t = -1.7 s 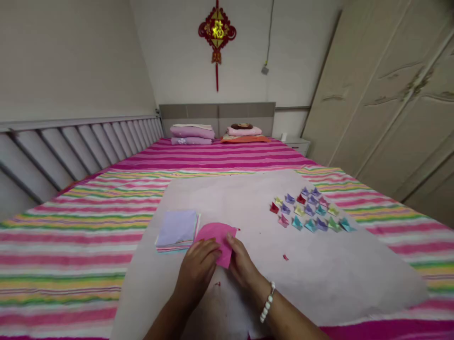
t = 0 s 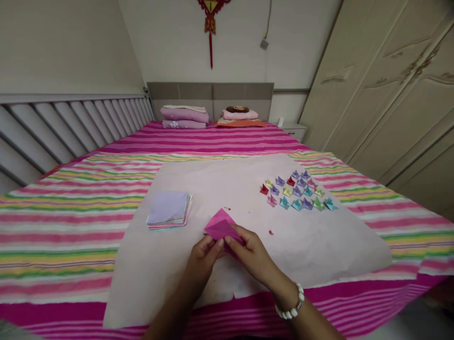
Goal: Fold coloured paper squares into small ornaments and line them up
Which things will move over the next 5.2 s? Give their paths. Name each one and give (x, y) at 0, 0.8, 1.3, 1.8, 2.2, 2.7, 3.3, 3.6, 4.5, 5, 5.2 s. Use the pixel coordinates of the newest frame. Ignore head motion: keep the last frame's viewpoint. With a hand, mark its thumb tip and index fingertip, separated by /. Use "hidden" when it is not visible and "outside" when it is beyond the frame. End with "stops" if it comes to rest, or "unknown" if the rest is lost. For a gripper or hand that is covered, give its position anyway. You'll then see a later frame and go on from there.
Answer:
pink origami paper square: (223, 230) (215, 240) (218, 247) (218, 238) (220, 239) (225, 244) (228, 246) (225, 254) (233, 257) (235, 264) (234, 263)
left hand: (227, 239)/(228, 235) (224, 239)/(227, 231) (227, 247)/(231, 236) (230, 252)/(232, 243) (228, 251)/(227, 256) (225, 250)/(207, 248) (224, 248)/(221, 240) (219, 247)/(222, 245) (228, 254)/(229, 257) (229, 257)/(232, 256) (229, 257)/(232, 256)
right hand: (224, 236)/(216, 231) (246, 236)/(238, 225) (238, 266)/(230, 263) (233, 247)/(237, 250) (229, 248)/(230, 236) (227, 252)/(228, 243) (225, 251)/(225, 243) (234, 237)/(232, 234) (236, 246)/(231, 239) stops

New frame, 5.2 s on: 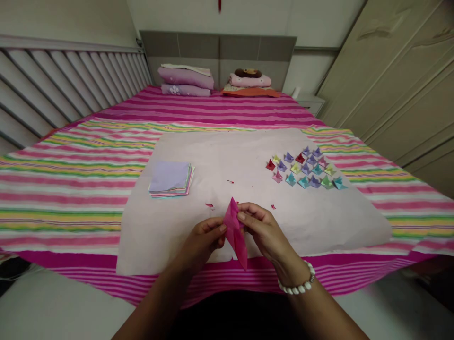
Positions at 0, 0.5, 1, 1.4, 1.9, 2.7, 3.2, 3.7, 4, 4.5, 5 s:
pink origami paper square: (236, 231) (234, 230) (236, 221) (230, 218) (228, 226) (226, 209) (229, 211) (231, 212) (232, 211) (233, 210) (229, 213)
left hand: (230, 226)/(233, 225) (228, 225)/(231, 223) (229, 220)/(231, 219) (231, 221)/(229, 207) (217, 225)/(226, 207) (226, 216)/(222, 216) (228, 219)/(218, 196) (225, 218)/(218, 200) (226, 221)/(226, 219) (223, 220)/(223, 219) (226, 220)/(222, 205)
right hand: (236, 213)/(233, 211) (235, 221)/(233, 202) (238, 223)/(230, 213) (233, 220)/(223, 213) (239, 220)/(225, 213) (239, 210)/(233, 207) (226, 223)/(230, 225) stops

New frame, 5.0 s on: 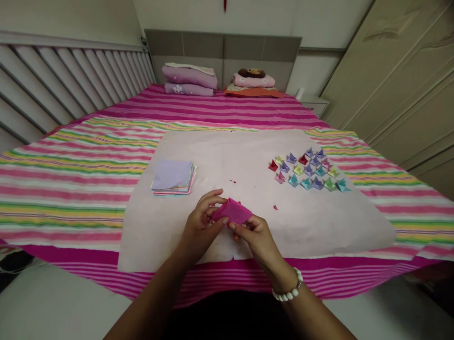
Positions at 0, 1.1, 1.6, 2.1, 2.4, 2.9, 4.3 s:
left hand: (228, 219)/(225, 205) (220, 220)/(229, 221) (231, 220)/(232, 219) (231, 216)/(224, 209) (232, 222)/(236, 213) (232, 221)/(232, 215) (235, 221)/(234, 222)
right hand: (228, 224)/(230, 224) (232, 226)/(233, 225) (236, 214)/(235, 222) (235, 214)/(240, 222) (233, 217)/(239, 220) (234, 220)/(238, 216) (232, 216)/(233, 218)

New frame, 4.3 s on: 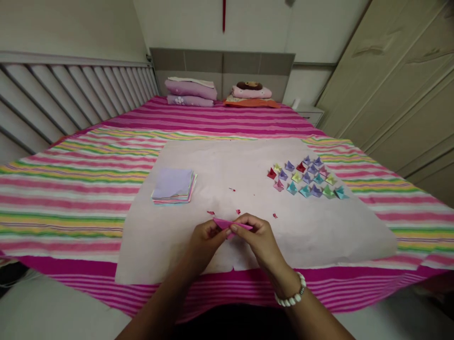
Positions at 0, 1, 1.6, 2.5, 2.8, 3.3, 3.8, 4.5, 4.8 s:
left hand: (235, 230)/(234, 231) (230, 224)/(234, 223) (227, 224)/(231, 221) (231, 228)/(228, 225) (212, 219)/(204, 218) (218, 214)/(220, 218) (225, 221)/(229, 214) (227, 227)/(223, 218) (227, 229)/(220, 229)
right hand: (231, 225)/(232, 227) (236, 217)/(237, 224) (236, 224)/(235, 221) (235, 220)/(231, 223) (235, 216)/(234, 221) (232, 218)/(223, 215) (232, 222)/(222, 216) (231, 228)/(236, 231) (230, 227)/(229, 226)

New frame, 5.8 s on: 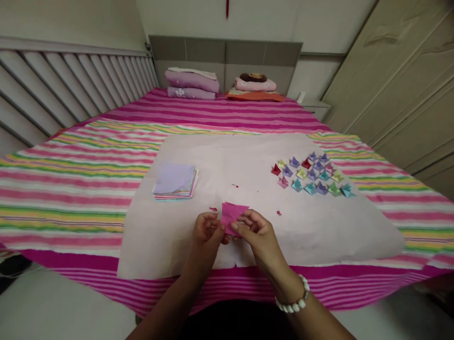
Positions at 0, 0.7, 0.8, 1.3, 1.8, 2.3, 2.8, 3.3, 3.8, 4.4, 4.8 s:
pink origami paper square: (232, 216) (231, 231) (233, 230) (232, 227) (230, 229) (231, 232) (223, 238) (222, 235) (227, 226) stops
left hand: (228, 223)/(217, 219) (224, 226)/(229, 226) (224, 226)/(231, 226) (225, 227)/(229, 220) (222, 231)/(227, 222) (223, 237)/(224, 240) (219, 239)/(221, 242) (221, 241)/(221, 246) (225, 234)/(224, 234) (229, 217)/(232, 222) (228, 216)/(229, 216)
right hand: (231, 225)/(237, 217) (230, 227)/(230, 228) (230, 226)/(230, 227) (230, 227)/(226, 227) (225, 233)/(221, 228) (218, 252)/(224, 237) (234, 245)/(221, 248) (233, 239)/(229, 247) (227, 235)/(232, 240) (225, 228)/(225, 228) (226, 230)/(229, 235)

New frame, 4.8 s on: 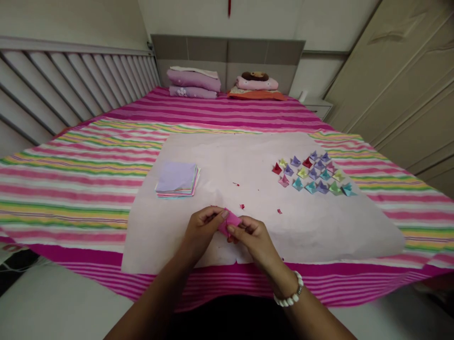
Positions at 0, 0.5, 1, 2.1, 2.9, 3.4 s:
left hand: (229, 213)/(230, 213) (227, 221)/(225, 213) (225, 222)/(234, 219) (230, 213)/(230, 225) (233, 223)/(231, 211) (229, 221)/(231, 219)
right hand: (227, 227)/(229, 232) (229, 223)/(231, 228) (234, 219)/(232, 224) (235, 217)/(236, 221) (237, 220)/(239, 217) (234, 221)/(232, 218)

